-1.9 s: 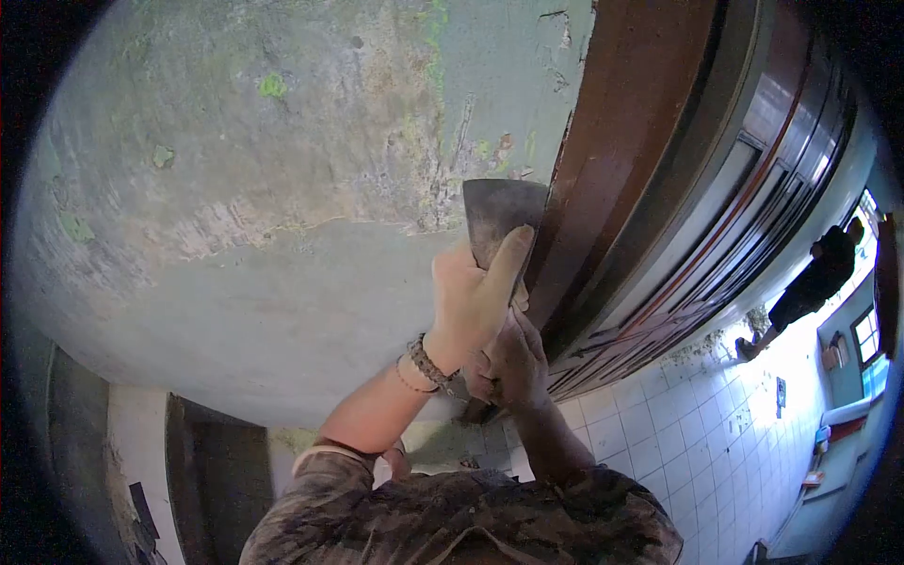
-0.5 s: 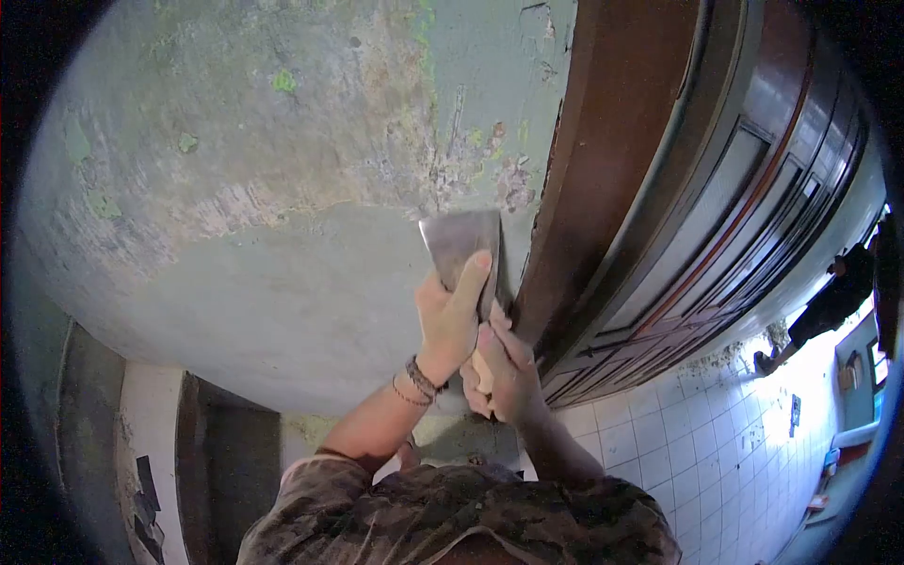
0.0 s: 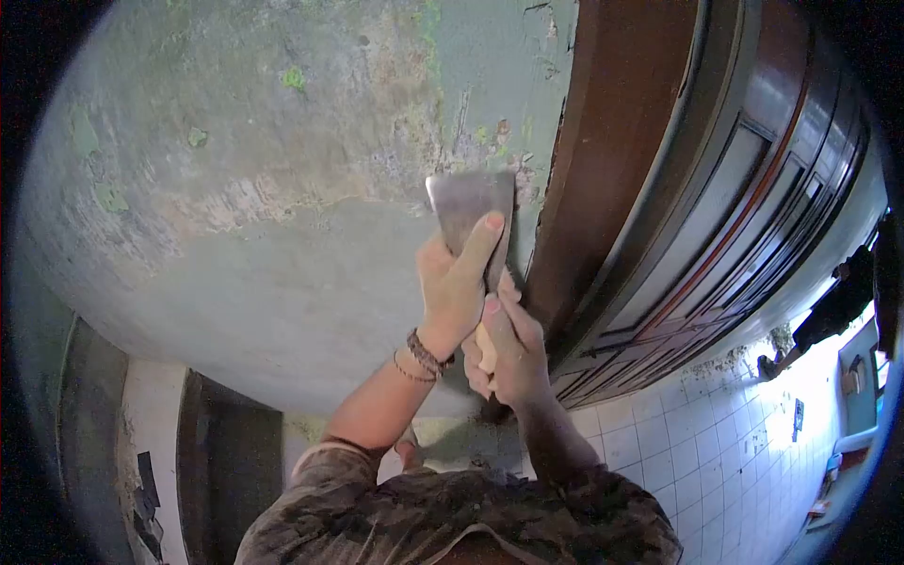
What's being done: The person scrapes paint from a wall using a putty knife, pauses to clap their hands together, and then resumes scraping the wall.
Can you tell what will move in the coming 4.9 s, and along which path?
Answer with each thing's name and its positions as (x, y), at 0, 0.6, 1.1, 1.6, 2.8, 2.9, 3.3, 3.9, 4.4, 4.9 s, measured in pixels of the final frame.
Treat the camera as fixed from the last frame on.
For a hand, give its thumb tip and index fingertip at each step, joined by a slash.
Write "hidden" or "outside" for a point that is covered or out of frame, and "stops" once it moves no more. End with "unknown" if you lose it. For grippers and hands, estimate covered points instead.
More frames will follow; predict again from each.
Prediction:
metal putty knife with wooden handle: (480, 247) (475, 270) (482, 275) (547, 247) (502, 244) (552, 247) (485, 235) (493, 272) (508, 229) (479, 274)
left hand: (489, 229)/(497, 245) (487, 236)/(493, 241) (475, 270)/(458, 260) (556, 299)/(574, 247) (541, 298)/(527, 238) (548, 308)/(547, 249) (518, 279)/(524, 233) (508, 304)/(531, 274) (516, 283)/(528, 268) (494, 316)/(505, 295)
right hand: (488, 310)/(470, 323) (488, 315)/(466, 307) (506, 336)/(482, 325) (599, 311)/(581, 291) (573, 291)/(560, 273) (588, 290)/(577, 271) (538, 296)/(524, 274) (491, 343)/(480, 338) (501, 326)/(478, 333) (476, 363)/(458, 363)

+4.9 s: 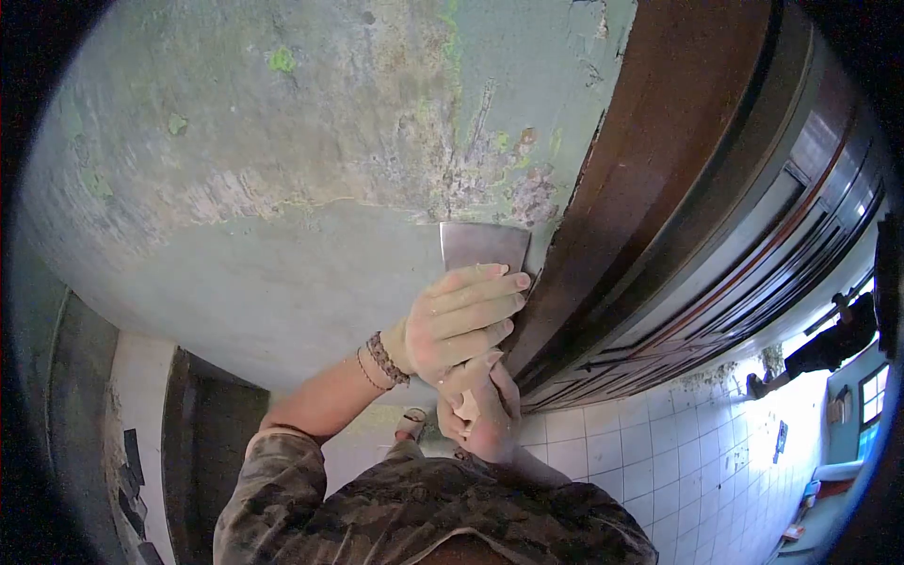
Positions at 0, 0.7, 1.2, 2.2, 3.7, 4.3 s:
metal putty knife with wooden handle: (482, 291) (482, 280) (497, 269) (485, 271) (471, 277) (431, 202)
left hand: (496, 345)/(509, 322) (504, 328)/(509, 314) (505, 326)/(501, 314) (490, 310)/(453, 301) (504, 336)/(497, 314) (464, 286)/(465, 263)
right hand: (471, 383)/(451, 379) (486, 362)/(461, 355) (481, 349)/(449, 347) (452, 341)/(407, 335) (481, 369)/(477, 338) (461, 310)/(426, 288)

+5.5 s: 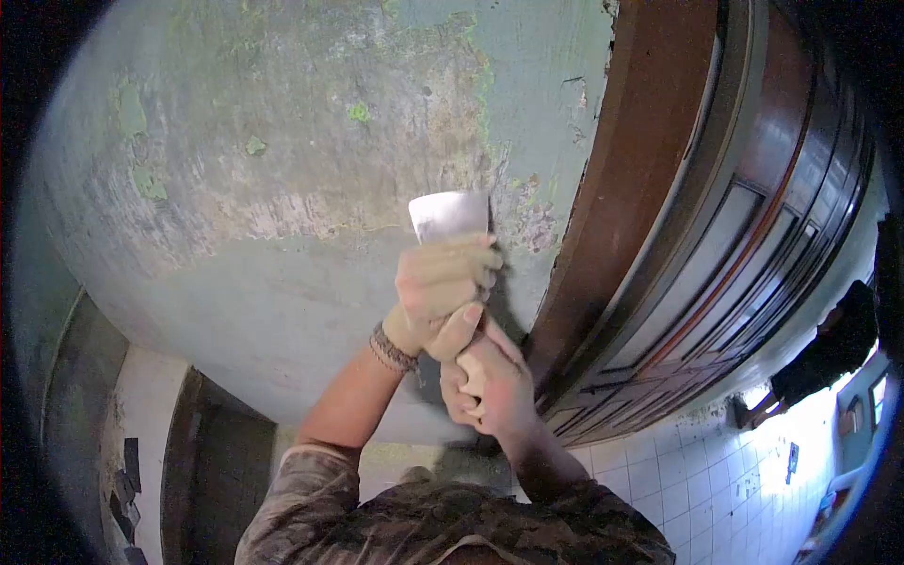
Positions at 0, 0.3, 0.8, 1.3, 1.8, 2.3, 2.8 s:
metal putty knife with wooden handle: (459, 268) (461, 267) (449, 248) (458, 198) (450, 224) (445, 208) (442, 144)
left hand: (484, 298)/(481, 292) (480, 298)/(473, 293) (475, 281)/(454, 275) (498, 220)/(466, 223) (489, 246)/(469, 248) (487, 219)/(463, 228) (483, 156)/(459, 168)
right hand: (468, 325)/(447, 305) (476, 344)/(452, 328) (469, 330)/(461, 306) (477, 293)/(457, 293) (486, 306)/(467, 308) (482, 289)/(460, 291) (483, 237)/(463, 212)

